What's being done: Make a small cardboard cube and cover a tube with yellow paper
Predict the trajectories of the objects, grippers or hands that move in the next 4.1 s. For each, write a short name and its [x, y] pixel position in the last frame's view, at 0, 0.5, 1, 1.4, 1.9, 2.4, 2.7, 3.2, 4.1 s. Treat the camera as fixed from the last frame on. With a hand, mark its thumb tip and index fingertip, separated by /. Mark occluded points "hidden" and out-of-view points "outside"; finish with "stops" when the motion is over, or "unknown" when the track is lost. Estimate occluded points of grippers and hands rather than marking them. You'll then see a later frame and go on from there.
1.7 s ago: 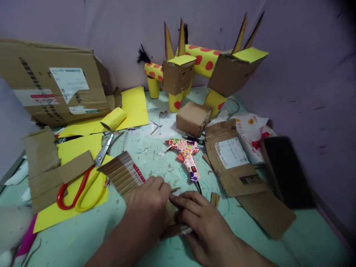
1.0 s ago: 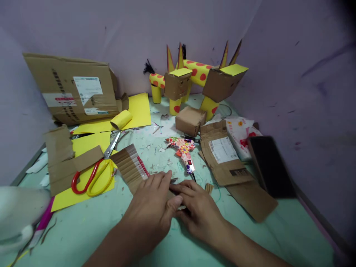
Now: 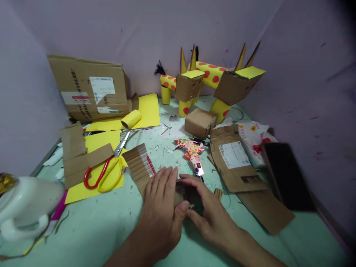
narrow cardboard strip with white tape: [182, 196] [179, 197] [182, 209] [174, 179] [173, 177] [174, 174] [173, 173] [170, 171] [175, 209]
wide creased cardboard strip with red-printed tape: [140, 168] [146, 174] [182, 189] [179, 200] [177, 201] [177, 196] [176, 194] [170, 193] [173, 194]
left hand: [179, 199]/[176, 172] [138, 175]/[136, 181] [156, 202]/[165, 200] [152, 206]/[164, 201] [168, 209]/[169, 184] [172, 203]/[173, 184] [170, 201]/[172, 185] [161, 175]/[159, 164] [173, 213]/[169, 174]
right hand: [183, 207]/[181, 182] [180, 213]/[185, 175] [176, 216]/[207, 162] [180, 215]/[181, 183] [183, 211]/[180, 184] [178, 226]/[179, 193] [180, 210]/[179, 192] [177, 204]/[172, 185] [177, 208]/[179, 174]

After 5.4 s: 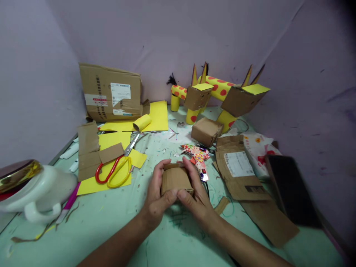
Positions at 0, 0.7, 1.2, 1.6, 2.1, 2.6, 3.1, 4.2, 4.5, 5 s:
narrow cardboard strip with white tape: [177, 193] [178, 200] [181, 193] [179, 196] [178, 193] [178, 190] [179, 195] [176, 192] [165, 188] [169, 191]
wide creased cardboard strip with red-printed tape: [176, 179] [178, 185] [179, 179] [177, 180] [180, 175] [180, 173] [181, 176] [176, 172] stops
left hand: [177, 186]/[170, 161] [167, 174]/[173, 172] [174, 184]/[167, 161] [175, 189]/[170, 164] [187, 199]/[172, 160] [189, 194]/[179, 171] [171, 178]/[176, 177] [167, 168]/[166, 161] [155, 163]/[162, 159] [162, 165]/[168, 158]
right hand: [178, 191]/[182, 159] [164, 205]/[178, 167] [170, 197]/[185, 164] [165, 203]/[179, 167] [173, 194]/[184, 160] [192, 179]/[182, 157] [181, 181]/[184, 161] [192, 166]/[180, 159] [195, 154]/[174, 155] [178, 170]/[178, 161]

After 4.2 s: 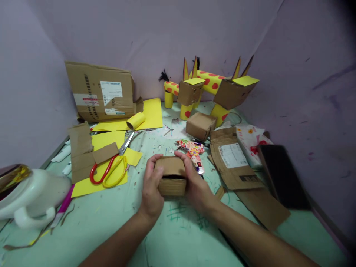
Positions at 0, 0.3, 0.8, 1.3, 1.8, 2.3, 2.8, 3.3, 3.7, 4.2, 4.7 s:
narrow cardboard strip with white tape: [172, 187] [159, 183] [162, 186] [163, 189] [162, 189] [171, 187] [177, 184] [181, 183] [181, 185] [181, 190] [171, 182]
wide creased cardboard strip with red-printed tape: [171, 167] [166, 166] [169, 167] [167, 170] [168, 171] [175, 168] [178, 165] [176, 164] [176, 166] [178, 176] [169, 166]
left hand: [162, 164]/[161, 157] [149, 159]/[156, 156] [156, 161]/[163, 154] [152, 159]/[161, 152] [150, 160]/[159, 153] [159, 163]/[164, 152] [160, 166]/[164, 152] [164, 167]/[170, 153] [164, 171]/[168, 153] [180, 191]/[175, 166] [169, 178]/[161, 156]
right hand: [186, 159]/[175, 154] [189, 148]/[168, 150] [173, 165]/[173, 157] [173, 175]/[174, 151] [170, 207]/[176, 149] [172, 177]/[175, 152] [180, 168]/[179, 155] [184, 166]/[183, 157] [182, 169]/[180, 159] [188, 179]/[180, 163] [191, 165]/[178, 153]

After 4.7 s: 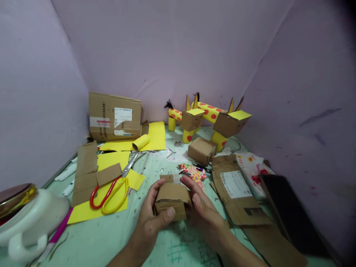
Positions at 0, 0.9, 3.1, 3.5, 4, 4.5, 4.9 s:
narrow cardboard strip with white tape: [174, 211] [165, 195] [187, 190] [175, 206] stops
wide creased cardboard strip with red-printed tape: [173, 193] [170, 178] [154, 180] [155, 182] [168, 212] [144, 187] [152, 191]
left hand: [173, 208]/[165, 181] [166, 194]/[157, 174] [141, 182]/[137, 174] [144, 187]/[140, 175] [164, 197]/[160, 194] [151, 185]/[142, 186] [156, 188]/[150, 189]
right hand: [195, 194]/[182, 179] [184, 200]/[189, 181] [196, 210]/[188, 202] [188, 197]/[179, 189] [178, 209]/[182, 230] [206, 185]/[202, 197] [185, 207]/[188, 216]

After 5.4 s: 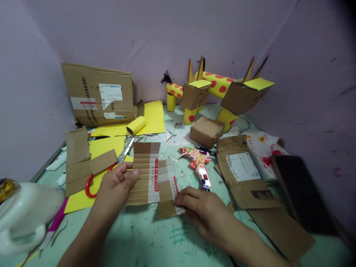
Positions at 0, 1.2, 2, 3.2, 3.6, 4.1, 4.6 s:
narrow cardboard strip with white tape: [169, 191] [175, 215] [175, 215] [175, 215] [175, 215] [165, 164] [167, 166]
wide creased cardboard strip with red-printed tape: [145, 174] [169, 186] [172, 194] [172, 186] [168, 193] [165, 192] [165, 192]
left hand: [144, 171]/[138, 169] [156, 202]/[157, 170] [157, 211]/[165, 179] [163, 203]/[166, 177] [156, 211]/[157, 173] [161, 159]/[160, 153] [165, 157]/[162, 162]
right hand: [189, 213]/[172, 211] [181, 203]/[177, 169] [196, 221]/[179, 181] [173, 197]/[183, 188] [170, 203]/[182, 191] [170, 200]/[180, 190] [178, 200]/[180, 190]

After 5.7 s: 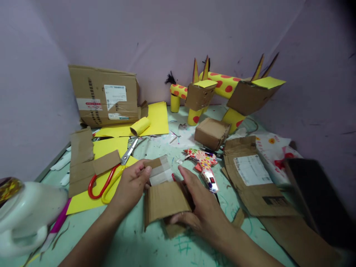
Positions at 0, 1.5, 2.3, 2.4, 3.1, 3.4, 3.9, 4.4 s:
narrow cardboard strip with white tape: [161, 177] [176, 217] [174, 215] [177, 214] [184, 219] [187, 221] [183, 219] [176, 208]
wide creased cardboard strip with red-printed tape: [167, 201] [172, 200] [172, 196] [173, 195] [183, 198] [186, 199] [182, 197] [178, 191]
left hand: [155, 168]/[159, 168] [165, 186]/[171, 183] [164, 197]/[157, 171] [168, 205]/[161, 171] [193, 223]/[161, 173] [193, 226]/[163, 175] [191, 221]/[169, 177] [190, 218]/[170, 173]
right hand: [168, 225]/[178, 167] [167, 231]/[179, 170] [163, 220]/[178, 169] [164, 218]/[179, 169] [175, 226]/[184, 172] [177, 226]/[186, 175] [181, 225]/[183, 173] [185, 207]/[185, 165]

